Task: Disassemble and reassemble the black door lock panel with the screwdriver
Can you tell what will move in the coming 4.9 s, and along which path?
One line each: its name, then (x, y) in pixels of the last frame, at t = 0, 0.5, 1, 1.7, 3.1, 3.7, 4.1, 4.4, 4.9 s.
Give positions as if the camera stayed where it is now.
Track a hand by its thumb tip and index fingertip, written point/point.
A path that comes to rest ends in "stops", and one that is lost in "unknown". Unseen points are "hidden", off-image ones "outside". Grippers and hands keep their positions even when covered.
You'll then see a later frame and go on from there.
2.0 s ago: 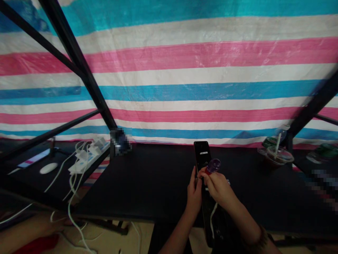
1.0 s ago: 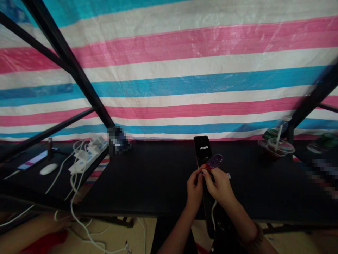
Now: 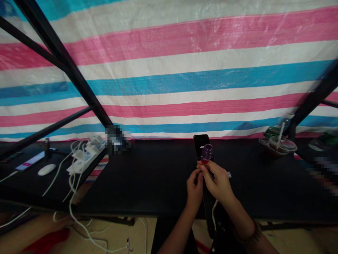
purple-handled screwdriver: (206, 155) (205, 152) (207, 156) (221, 160) (227, 123) (222, 123) (226, 116) (220, 114) (220, 116)
black door lock panel body: (208, 188) (208, 188) (207, 187) (208, 184) (209, 180) stops
left hand: (202, 173)/(204, 169) (202, 173)/(203, 169) (202, 173)/(204, 170) (201, 173)/(203, 169) (204, 189)/(200, 174) (204, 189)/(199, 174) (205, 189)/(199, 174) (206, 191)/(200, 175) (205, 192)/(198, 176)
right hand: (202, 167)/(197, 167) (201, 166)/(197, 165) (201, 167)/(197, 167) (211, 169)/(205, 167) (216, 129)/(212, 132) (213, 130)/(209, 133) (216, 123)/(212, 129) (211, 124)/(209, 129) (212, 127)/(208, 127)

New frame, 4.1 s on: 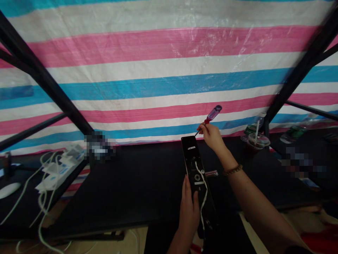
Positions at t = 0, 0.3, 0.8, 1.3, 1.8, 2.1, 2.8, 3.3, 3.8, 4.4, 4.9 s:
purple-handled screwdriver: (209, 118) (203, 116) (202, 118) (205, 119) (205, 116) (201, 116) (204, 116) (202, 114) (201, 116) (203, 118) (199, 117)
right hand: (200, 126)/(197, 131) (196, 126)/(195, 131) (197, 129)/(194, 129) (198, 129)/(196, 129) (198, 127)/(197, 127) (196, 127)/(196, 128) (199, 126)/(197, 123) (198, 126)/(196, 124) (197, 127)/(195, 125) (197, 128)/(195, 126) (197, 129)/(194, 128)

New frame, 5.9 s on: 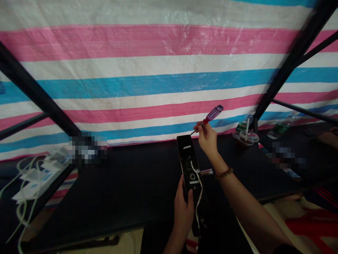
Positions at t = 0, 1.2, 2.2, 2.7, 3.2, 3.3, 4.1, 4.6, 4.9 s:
purple-handled screwdriver: (209, 118) (216, 154) (205, 159) stops
black lock back plate: (193, 176) (193, 176) (193, 179) (218, 187) (237, 173) (240, 171) (234, 171) stops
white lock cable: (201, 190) (201, 190) (201, 190) (201, 190) (201, 190) (201, 190) (201, 190) (204, 175) (209, 183)
small brass lock piece: hidden hidden hidden (192, 184) (193, 188) (192, 188) (174, 201) (169, 205) (169, 205)
left hand: (189, 189)/(183, 176) (163, 177)/(166, 176) (169, 179)/(172, 175) (191, 188)/(191, 175) (198, 194)/(194, 176) (198, 193)/(194, 176) (173, 200)/(175, 192) (182, 157)/(183, 151) (181, 156)/(183, 154)
right hand: (199, 126)/(197, 125) (219, 164)/(219, 166) (187, 160)/(184, 159) (209, 181)/(212, 176) unknown

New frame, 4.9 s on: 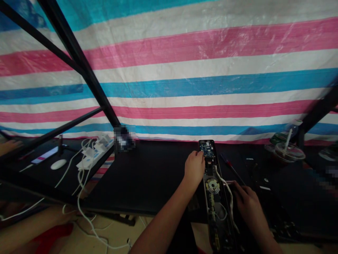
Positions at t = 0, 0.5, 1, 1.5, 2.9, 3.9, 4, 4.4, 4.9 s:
white lock cable: (230, 193) (230, 193) (230, 193) (230, 212) (243, 194) stops
left hand: (202, 158)/(204, 156) (202, 160)/(204, 161) (198, 164)/(198, 158) (207, 193)/(203, 177) (204, 182)/(202, 173) (205, 183)/(202, 173) unknown
right hand: (235, 191)/(233, 183) (211, 178)/(208, 171) (208, 175)/(204, 173) (215, 163)/(213, 157) (219, 172)/(214, 169) (219, 175)/(217, 166) (220, 174)/(217, 165) (219, 174)/(216, 166) (223, 173)/(216, 165)

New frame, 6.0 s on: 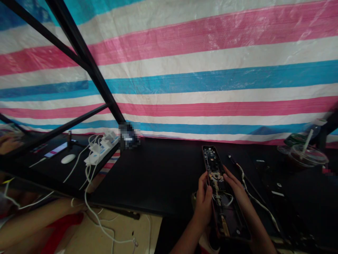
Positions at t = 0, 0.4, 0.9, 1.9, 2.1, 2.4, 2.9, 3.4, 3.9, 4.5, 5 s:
right hand: (223, 173)/(222, 165) (225, 177)/(224, 167) (226, 178)/(225, 167) (233, 177)/(232, 166) (232, 173)/(230, 164) (227, 171)/(225, 164) (223, 171)/(221, 165) (222, 168)/(220, 164) (224, 171)/(223, 165) (226, 175)/(227, 165) (229, 176)/(229, 165)

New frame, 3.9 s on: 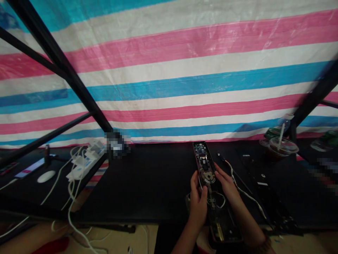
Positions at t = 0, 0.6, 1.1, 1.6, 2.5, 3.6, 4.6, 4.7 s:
white lock cable: (240, 189) (240, 189) (240, 189) (240, 189) (240, 189) (237, 181) (235, 181) (232, 173)
small brass lock piece: (188, 200) (188, 200) (188, 200) (188, 200) (188, 200) (194, 200) (188, 189) (190, 181)
left hand: (203, 185)/(197, 172) (205, 186)/(197, 172) (201, 184)/(198, 173) (203, 185)/(199, 176) (203, 190)/(200, 176) (191, 195)/(189, 189) (187, 187)/(182, 182) (189, 179)/(185, 175)
right hand: (214, 170)/(213, 163) (216, 173)/(216, 163) (218, 173)/(218, 163) (216, 171)/(216, 163) (212, 166)/(210, 163) (238, 170)/(233, 168) (236, 188)/(232, 184) (230, 182)/(225, 177)

